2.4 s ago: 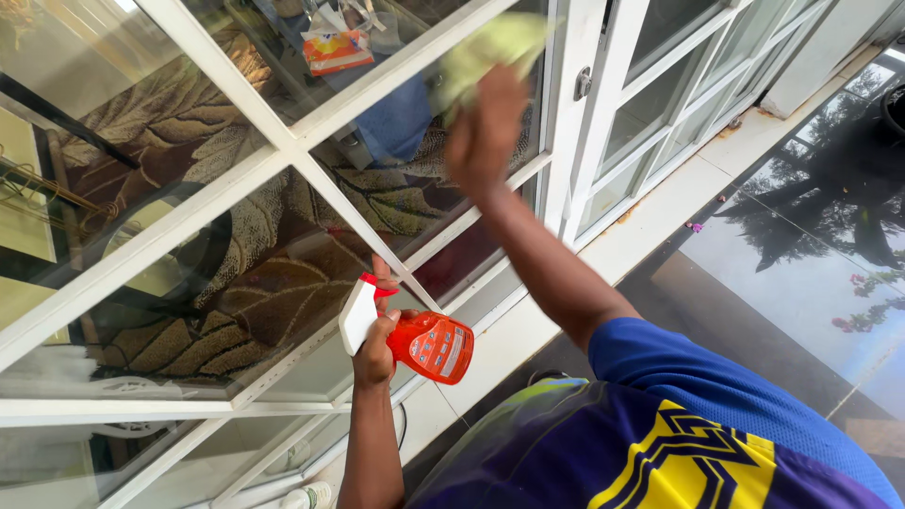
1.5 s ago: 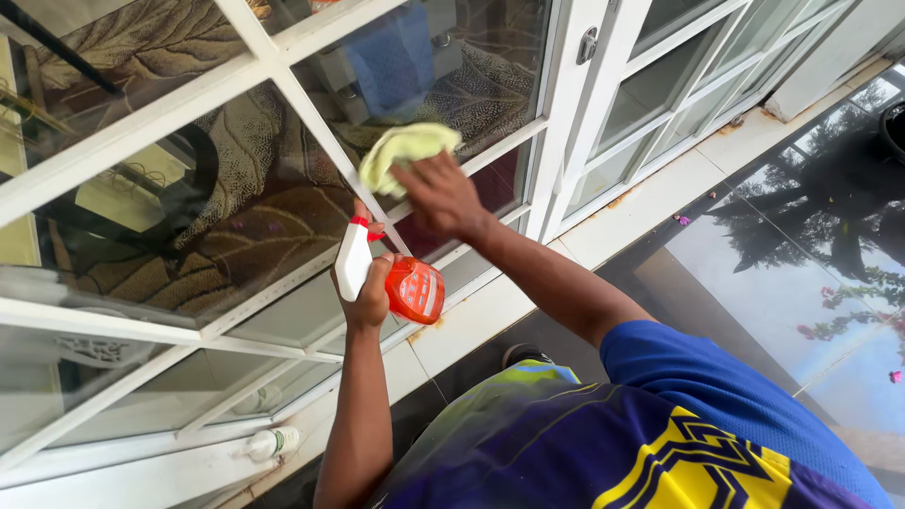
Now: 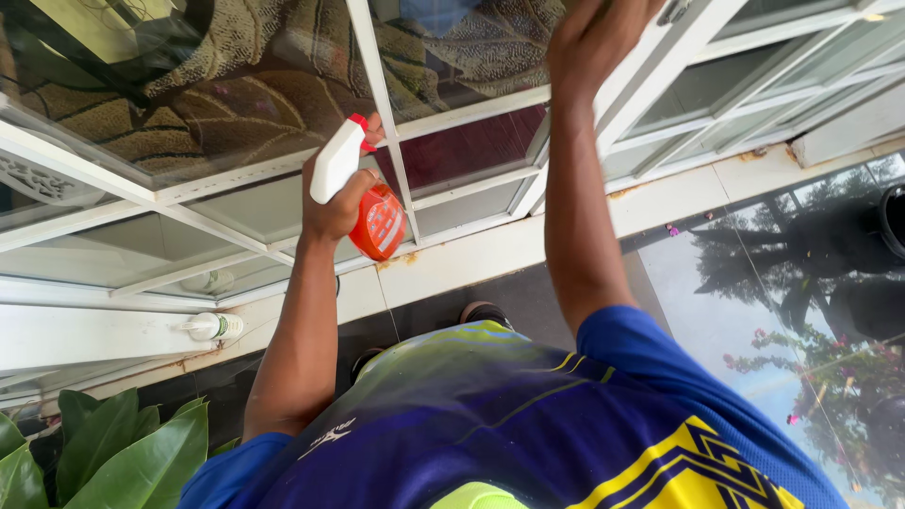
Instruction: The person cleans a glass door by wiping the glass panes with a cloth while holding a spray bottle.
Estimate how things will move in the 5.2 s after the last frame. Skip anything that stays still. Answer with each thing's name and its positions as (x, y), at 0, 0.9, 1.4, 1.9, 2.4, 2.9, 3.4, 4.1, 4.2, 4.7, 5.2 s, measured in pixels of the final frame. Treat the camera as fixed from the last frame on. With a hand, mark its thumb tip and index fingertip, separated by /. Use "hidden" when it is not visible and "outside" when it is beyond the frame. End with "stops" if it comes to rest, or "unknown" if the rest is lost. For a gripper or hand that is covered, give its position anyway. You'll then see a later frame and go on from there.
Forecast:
red spray bottle with white head: (365, 202) (372, 205) (360, 206) (358, 207) (358, 205) (389, 202) (264, 168) (157, 226) (161, 217) (177, 227) (156, 209)
yellow-green cloth: hidden outside outside outside (515, 47) (461, 87) (437, 161) (270, 114) (285, 26) (272, 50) outside
left hand: (369, 174)/(377, 138) (381, 183)/(381, 122) (369, 184)/(370, 121) (363, 186)/(362, 124) (363, 181)/(365, 121) (402, 175)/(393, 113) (259, 118)/(253, 99) (135, 196)/(85, 155) (138, 197)/(87, 149) (146, 200)/(130, 170) (137, 183)/(116, 140)
right hand: (580, 23)/(593, 10) (413, 19)/outside outside (529, 1)/outside (512, 80)/(523, 50) (458, 126)/(464, 95) (449, 165)/(446, 140) (285, 127)/(254, 89) (276, 84)/(247, 32) (268, 95)/(245, 38) (276, 49)/outside

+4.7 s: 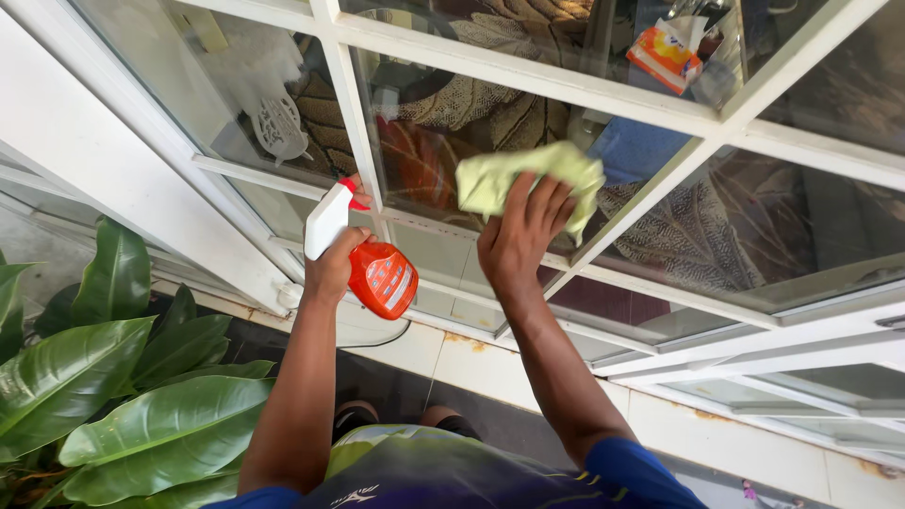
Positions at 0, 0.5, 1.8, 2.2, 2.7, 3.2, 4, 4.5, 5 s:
red spray bottle with white head: (363, 263) (359, 239) (339, 246) (342, 239) (330, 223) (321, 222) (313, 248) (311, 260) (295, 250)
yellow-green cloth: (532, 181) (595, 172) (428, 206) (433, 86) (633, 140) (552, 221) (388, 193) (525, 236) (521, 235)
left hand: (360, 231)/(364, 202) (362, 214)/(372, 175) (348, 218)/(366, 191) (347, 211)/(365, 181) (334, 197)/(354, 166) (325, 200)/(343, 171) (323, 211)/(334, 200) (324, 230)/(343, 197) (304, 225)/(325, 195)
right hand: (499, 204)/(521, 165) (532, 178)/(578, 163) (414, 233)/(400, 206) (415, 136)/(402, 76) (630, 152)/(654, 115) (546, 229)/(551, 212) (392, 204)/(361, 199) (517, 238)/(547, 240) (501, 230)/(524, 220)

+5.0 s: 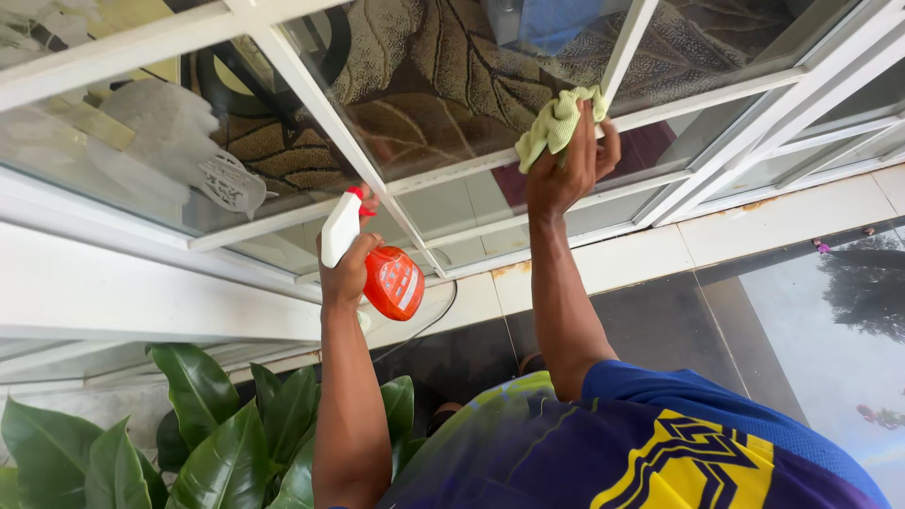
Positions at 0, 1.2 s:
yellow-green cloth: (560, 124) (558, 33)
right hand: (538, 134)/(555, 108) (507, 65)/(533, 25)

